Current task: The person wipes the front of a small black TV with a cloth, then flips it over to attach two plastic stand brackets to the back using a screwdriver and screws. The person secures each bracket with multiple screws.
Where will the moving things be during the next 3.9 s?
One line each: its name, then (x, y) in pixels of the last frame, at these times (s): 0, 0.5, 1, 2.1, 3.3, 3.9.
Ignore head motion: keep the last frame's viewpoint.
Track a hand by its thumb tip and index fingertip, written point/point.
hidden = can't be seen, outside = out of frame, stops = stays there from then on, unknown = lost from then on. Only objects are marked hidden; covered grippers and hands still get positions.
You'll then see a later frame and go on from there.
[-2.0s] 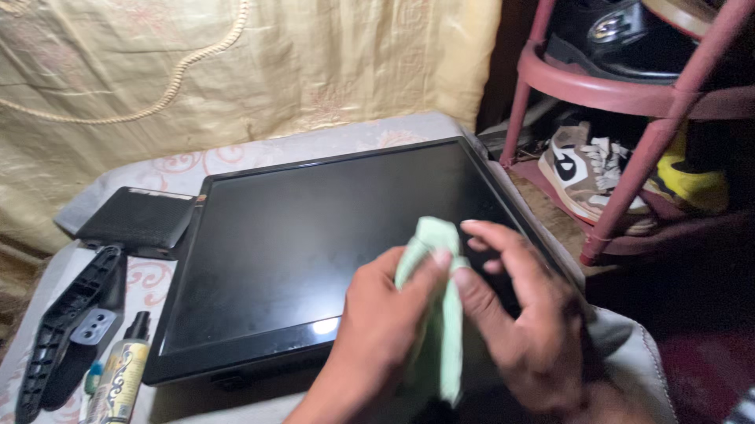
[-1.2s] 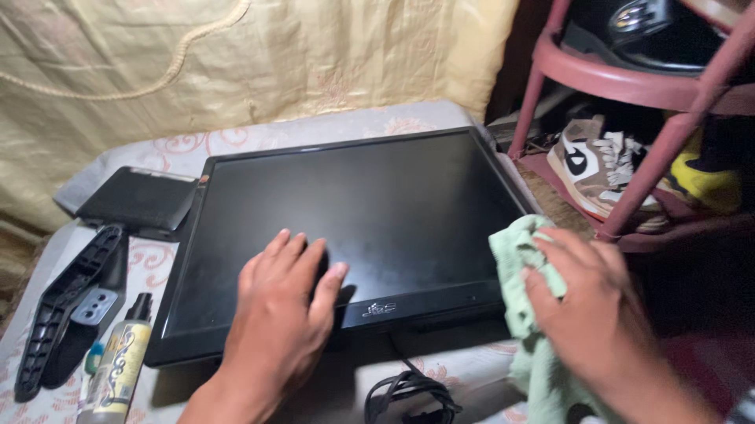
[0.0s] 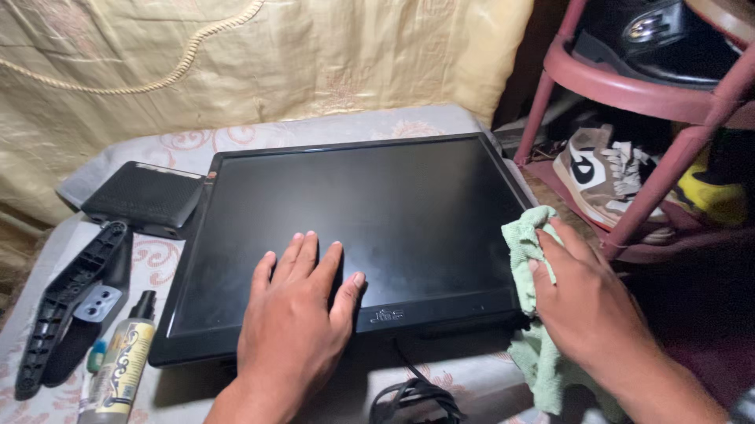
light green cloth: (533, 289) (505, 234) (495, 210) (468, 178) (465, 243) (472, 256)
right hand: (535, 265)/(544, 231) (493, 192)/(495, 172) (482, 169)/(485, 149) (450, 143)/(449, 118) (441, 209)/(451, 176) (454, 247)/(468, 200)

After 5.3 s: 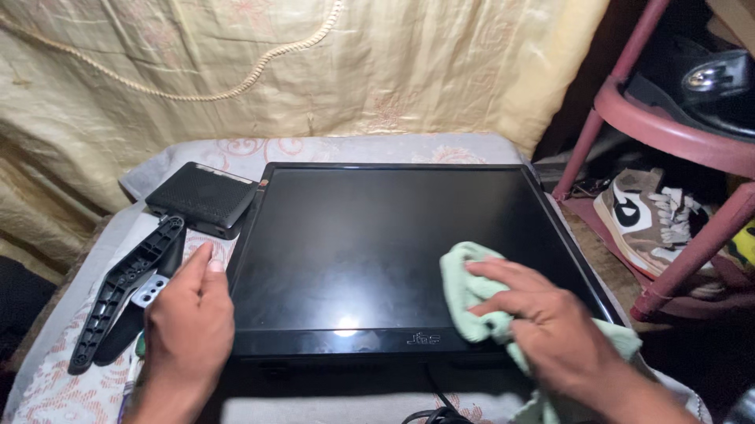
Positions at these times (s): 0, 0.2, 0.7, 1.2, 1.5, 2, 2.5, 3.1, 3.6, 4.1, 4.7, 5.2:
light green cloth: (490, 306) (427, 301) (369, 308) (424, 286) (343, 287) (317, 324) (357, 300) (468, 269) (391, 307) (474, 318) (439, 318) (345, 327)
left hand: (215, 264)/(205, 245) (222, 284)/(218, 264) (227, 283)/(222, 263) (231, 285)/(227, 264) (232, 285)/(226, 264) (234, 284)/(229, 263) (234, 284)/(229, 265) (233, 285)/(228, 264) (233, 284)/(226, 262) (231, 284)/(225, 263) (231, 286)/(224, 265) (239, 272)/(236, 251)
right hand: (522, 327)/(474, 314) (455, 327)/(412, 317) (381, 336)/(345, 321) (425, 282)/(402, 260) (340, 285)/(318, 270) (317, 335)/(288, 321) (349, 289)/(324, 259) (459, 246)/(458, 219) (374, 319)/(357, 279) (491, 341)/(465, 289) (443, 354)/(423, 311) (366, 344)/(342, 283)

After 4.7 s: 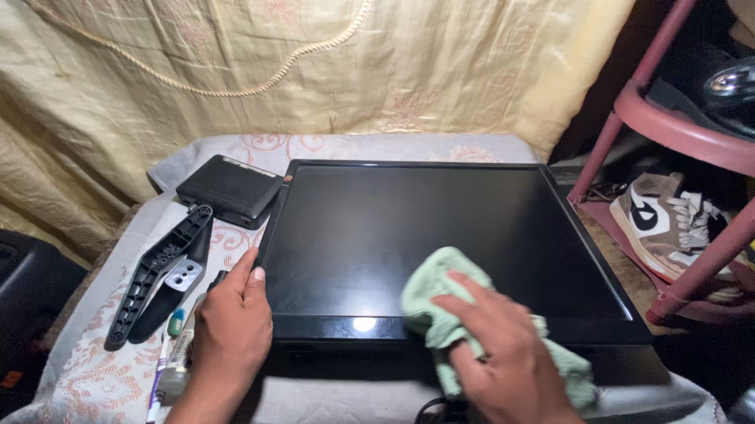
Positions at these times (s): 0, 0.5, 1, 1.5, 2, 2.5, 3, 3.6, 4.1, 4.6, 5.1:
light green cloth: (460, 309) (370, 314) (342, 292) (262, 323) (304, 314) (296, 254) (296, 273) (178, 423) outside (87, 421) outside
left hand: (258, 273)/(251, 253) (272, 255)/(267, 237) (330, 254)/(356, 251) (293, 330)/(282, 288) (324, 334)/(312, 304) (294, 253)/(285, 233) (298, 277)/(287, 256) (185, 304)/(168, 309) (41, 301)/(72, 310) (50, 365)/(39, 369) (96, 288)/(94, 285)
right hand: (464, 343)/(444, 301) (393, 328)/(369, 270) (336, 331)/(351, 244) (463, 272)/(452, 272) (456, 284)/(450, 281) (448, 286)/(447, 283) (446, 293)/(445, 287) (445, 296)/(444, 290) (450, 297)/(447, 291) (448, 301)/(446, 293) (530, 262)/(535, 250)

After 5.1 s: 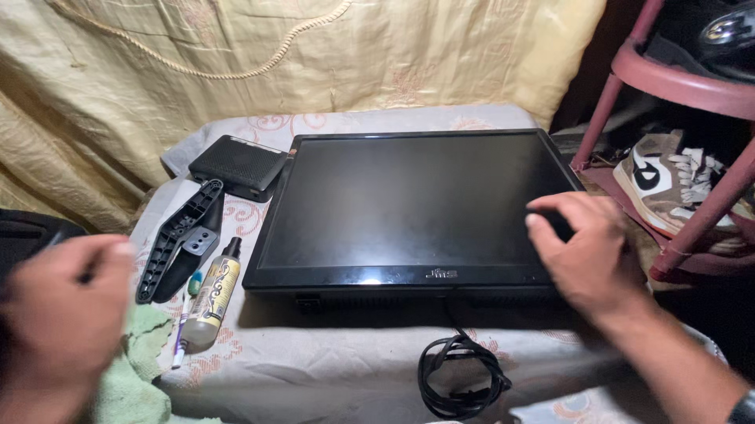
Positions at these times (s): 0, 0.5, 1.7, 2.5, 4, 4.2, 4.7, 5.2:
small black TV: (427, 205) (431, 207) (450, 192) stops
black plastic stand bracket: (175, 230) (175, 230) (175, 230) (175, 230) (202, 223) (211, 190) (346, 289) (377, 323)
left hand: (121, 251)/(119, 250) (280, 296)/(243, 295) (294, 185)/(262, 196) (178, 223)/(164, 219) (204, 191)/(186, 209) (206, 164)/(217, 181) (346, 243)/(338, 296) (375, 259)/(382, 289)
right hand: (531, 220)/(536, 209) (573, 231)/(612, 216) (576, 253)/(565, 247) (581, 246)/(552, 237) (582, 257)/(561, 255) (584, 251)/(608, 245) (434, 279)/(419, 258) (389, 339)/(375, 320)

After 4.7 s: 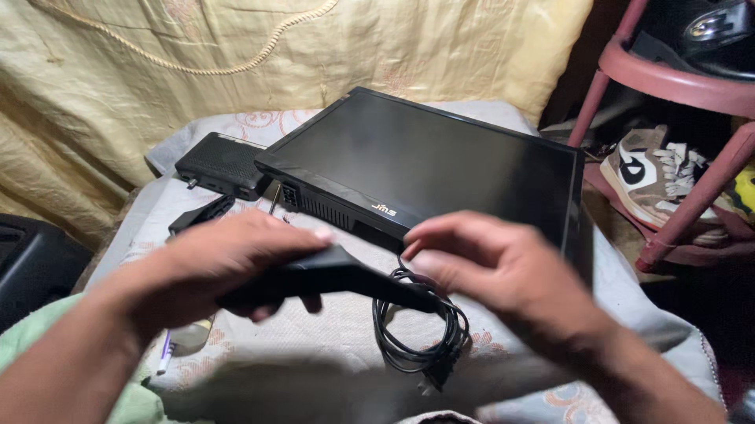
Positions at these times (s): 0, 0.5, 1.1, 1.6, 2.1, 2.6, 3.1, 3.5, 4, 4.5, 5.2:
black plastic stand bracket: (330, 273) (362, 312) (456, 266) (477, 253) (472, 250) (461, 266) (444, 285) (450, 265) (445, 279) (424, 271) (411, 271)
left hand: (330, 231)/(324, 287) (361, 248)/(369, 278) (281, 217)/(284, 229) (284, 220)/(281, 224) (305, 220)/(297, 228) (324, 246)/(318, 255) (328, 271)/(311, 289) (353, 244)/(350, 256) (330, 280)/(327, 289) (334, 266)/(332, 265) (393, 244)/(399, 246)
right hand: (421, 264)/(405, 244) (377, 327)/(363, 309) (474, 219)/(431, 243) (501, 211)/(451, 227) (493, 207)/(440, 232) (479, 224)/(430, 251) (457, 242)/(418, 258) (471, 222)/(432, 237) (455, 228)/(423, 250) (439, 231)/(402, 249) (428, 228)/(399, 242)

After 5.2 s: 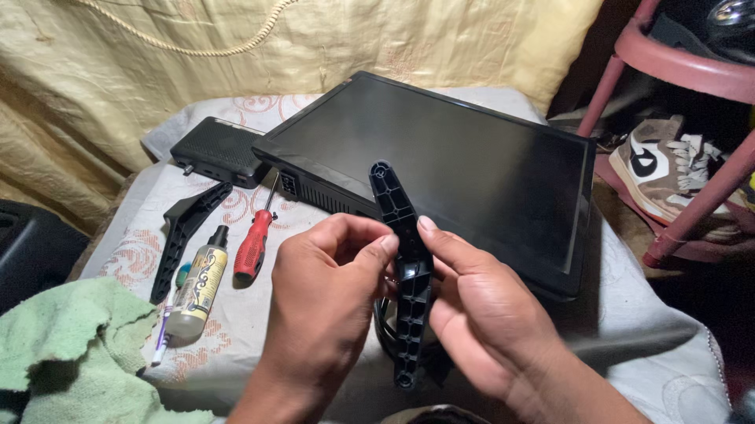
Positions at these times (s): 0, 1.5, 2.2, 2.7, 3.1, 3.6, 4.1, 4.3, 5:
black plastic stand bracket: (410, 269) (397, 272) (393, 283) (402, 282) (400, 284) (400, 281) (407, 279) (403, 287) (405, 275)
left hand: (392, 240)/(398, 242) (391, 254)/(384, 238) (387, 253)/(359, 241) (123, 56)/(148, 82) (183, 114)/(183, 126) (196, 139)/(197, 144) (387, 269)/(395, 264) (393, 262)/(412, 273) (410, 274)/(416, 266)
right hand: (429, 223)/(398, 238) (418, 236)/(382, 238) (411, 247)/(373, 254) (423, 234)/(385, 260) (421, 233)/(382, 260) (423, 241)/(384, 261) (427, 234)/(386, 244) (424, 256)/(387, 254) (552, 281)/(530, 311)

